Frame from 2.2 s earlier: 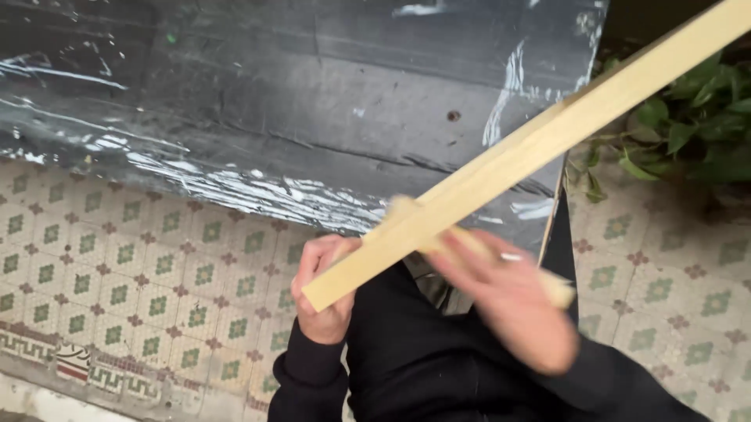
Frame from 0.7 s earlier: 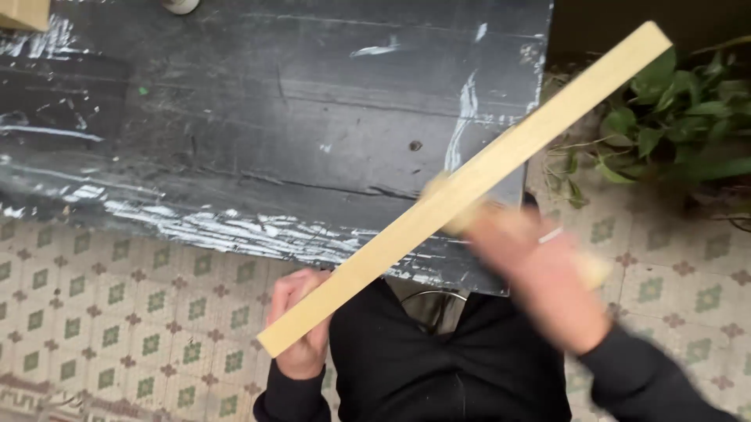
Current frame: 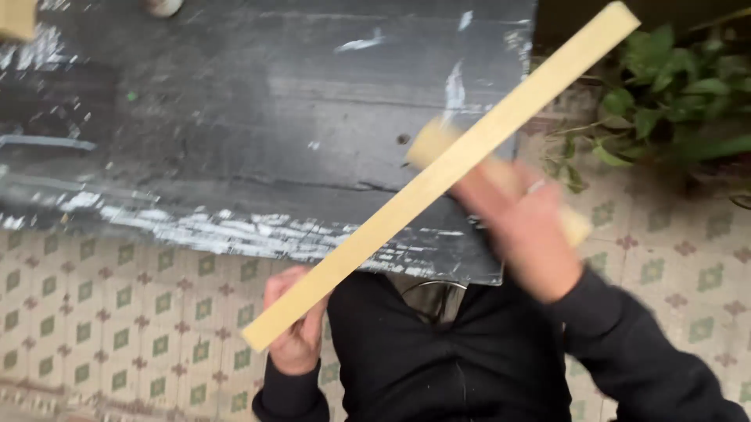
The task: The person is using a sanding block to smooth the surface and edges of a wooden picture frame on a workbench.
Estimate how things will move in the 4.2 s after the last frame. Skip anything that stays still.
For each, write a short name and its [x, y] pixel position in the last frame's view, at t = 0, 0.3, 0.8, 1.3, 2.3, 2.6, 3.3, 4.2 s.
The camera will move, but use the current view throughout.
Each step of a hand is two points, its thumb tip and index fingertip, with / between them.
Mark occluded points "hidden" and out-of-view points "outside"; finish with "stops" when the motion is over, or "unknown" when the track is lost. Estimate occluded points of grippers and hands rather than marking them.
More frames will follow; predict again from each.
light wooden picture frame: [444, 176] [437, 181] [430, 174] [358, 130] [358, 124] [355, 127] [358, 124] [345, 148]
yellow sanding block: [498, 185] [500, 197] [500, 180] [515, 171] [539, 157] [531, 163] [489, 206] [406, 262]
left hand: [322, 291]/[309, 279] [320, 290]/[309, 278] [323, 286]/[308, 273] [295, 254]/[289, 244] [295, 255]/[288, 242] [293, 255]/[288, 242] [297, 248]/[290, 237] [294, 249]/[288, 239]
right hand: [508, 218]/[465, 175] [500, 230]/[460, 187] [499, 207]/[457, 162] [515, 198]/[478, 161] [518, 182]/[501, 149] [515, 187]/[495, 151] [488, 246]/[452, 207] [410, 297]/[365, 266]

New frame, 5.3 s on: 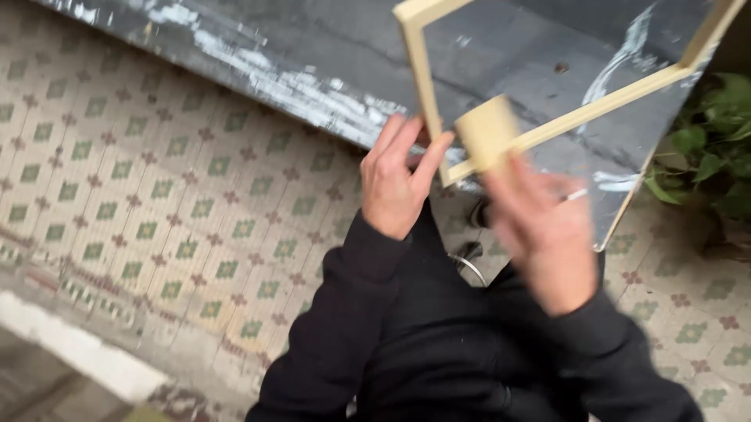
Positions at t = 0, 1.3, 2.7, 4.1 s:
light wooden picture frame: [557, 53] [547, 48] [561, 21] outside
yellow sanding block: [516, 190] [515, 190] [550, 186] hidden
left hand: [447, 139]/[435, 120] [445, 133]/[431, 108] [449, 133]/[438, 108] outside
right hand: [504, 221]/[490, 173] [499, 209]/[492, 165] [530, 204]/[531, 162] [543, 232]/[550, 209]

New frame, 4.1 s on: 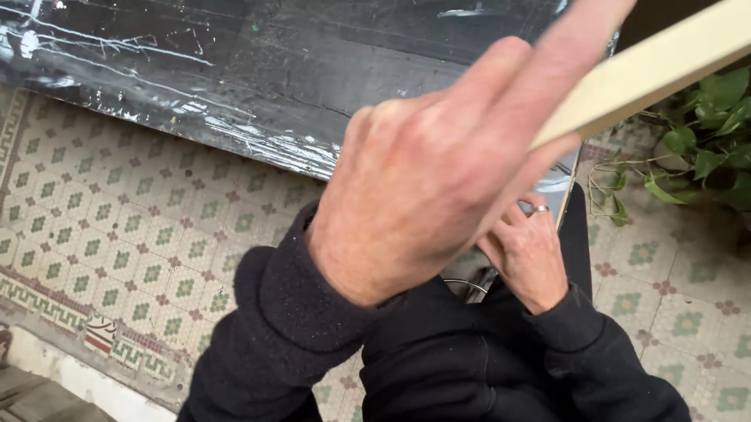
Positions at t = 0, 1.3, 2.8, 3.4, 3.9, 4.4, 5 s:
light wooden picture frame: [610, 94] [573, 112] [548, 147] [535, 144] [514, 140] [435, 65] [423, 47]
yellow sanding block: hidden [478, 235] [560, 236] [591, 200] [588, 201] [579, 196] [585, 177]
left hand: [517, 148]/[558, 38] [435, 211]/[429, 188] [422, 222]/[419, 201] [428, 214]/[426, 197] [431, 212]/[429, 192] [413, 188]/[409, 168] [401, 165]/[398, 152]
right hand: [483, 238]/[481, 217] [488, 246]/[472, 204] [520, 249]/[507, 206] [555, 223]/[537, 180] [546, 234]/[532, 188] [549, 233]/[530, 189] [556, 205]/[550, 165]

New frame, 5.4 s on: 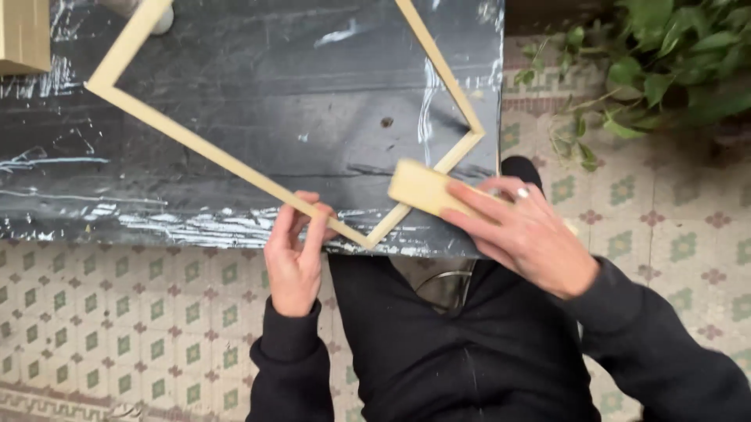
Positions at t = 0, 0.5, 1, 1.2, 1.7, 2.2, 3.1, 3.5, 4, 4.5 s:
light wooden picture frame: [293, 84] [311, 107] [356, 124] [349, 131] [351, 133] [346, 137] [350, 134] [351, 133] [344, 129] [363, 111]
yellow sanding block: [483, 209] [448, 235] [443, 237] [440, 254] [427, 268] [410, 279] [417, 258] [412, 272] [435, 257] [573, 271]
left hand: [327, 215]/[322, 199] [329, 220]/[323, 204] [330, 216]/[319, 195] [329, 218]/[315, 194] [335, 218]/[320, 194] [332, 221]/[316, 197] [330, 223]/[315, 199] [334, 222]/[321, 197] [332, 225]/[323, 203] [346, 242]/[334, 225]
right hand: [486, 235]/[455, 202] [473, 252]/[435, 214] [448, 253]/[422, 221] [429, 285]/[398, 255] [417, 293]/[390, 262] [408, 294]/[383, 265] [412, 270]/[392, 237] [408, 294]/[386, 260] [435, 279]/[410, 245] [567, 297]/[579, 260]

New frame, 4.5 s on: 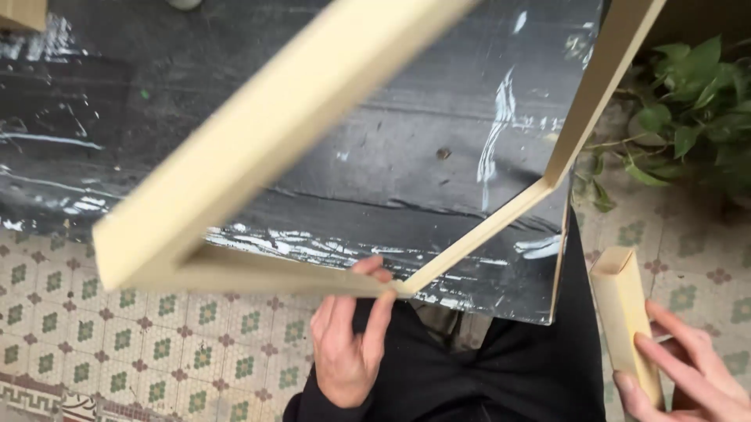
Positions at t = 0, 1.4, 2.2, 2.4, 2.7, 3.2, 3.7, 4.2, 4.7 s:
light wooden picture frame: [428, 135] [525, 227] [505, 238] [510, 234] [507, 232] [520, 224] [524, 203] [537, 205] [542, 208]
yellow sanding block: [629, 340] [450, 304] [486, 313] [454, 337] [472, 328] [448, 327] [485, 275] [556, 286] [512, 308]
left hand: [387, 289]/[376, 268] [384, 330]/[358, 302] [375, 315]/[351, 293] [378, 318]/[358, 296] [374, 318]/[353, 296] [380, 318]/[361, 297] [379, 315]/[363, 298] [375, 312]/[360, 299] [376, 318]/[364, 306]
right hand: [618, 367]/[639, 329] [437, 326]/[409, 294] [469, 338]/[434, 300] [448, 356]/[420, 317] [463, 359]/[429, 318] [451, 350]/[420, 308] [493, 292]/[469, 254] [518, 330]/[482, 288] [502, 326]/[466, 283]

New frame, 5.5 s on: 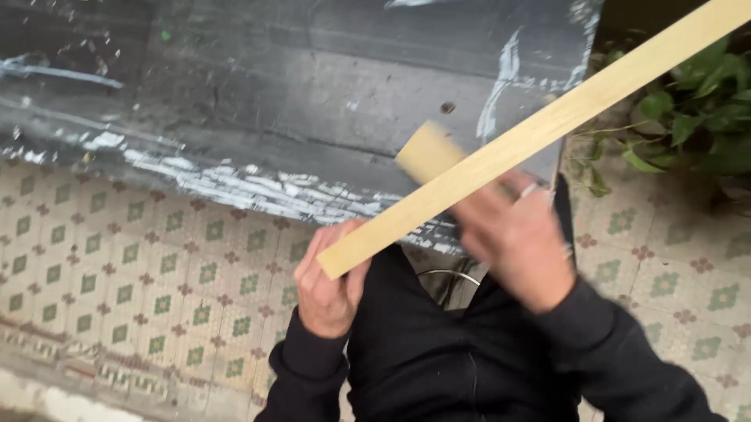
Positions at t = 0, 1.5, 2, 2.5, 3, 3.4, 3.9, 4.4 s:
light wooden picture frame: [516, 145] [513, 149] [520, 139] [518, 140] [516, 139] [519, 144] [509, 148] [451, 122]
yellow sanding block: [486, 202] [552, 184] [506, 231] [591, 168] [561, 204] [612, 166] [605, 178] [587, 172]
left hand: [364, 248]/[358, 231] [359, 252]/[354, 234] [361, 245]/[356, 228] [361, 255]/[356, 240] [361, 249]/[356, 230] [360, 251]/[354, 234] [365, 248]/[359, 233] [343, 234]/[335, 213]
right hand: [488, 222]/[474, 185] [517, 227]/[490, 182] [503, 247]/[472, 210] [551, 209]/[526, 160] [543, 230]/[524, 182] [562, 189]/[549, 148] [573, 200]/[565, 155] [565, 191]/[552, 152]

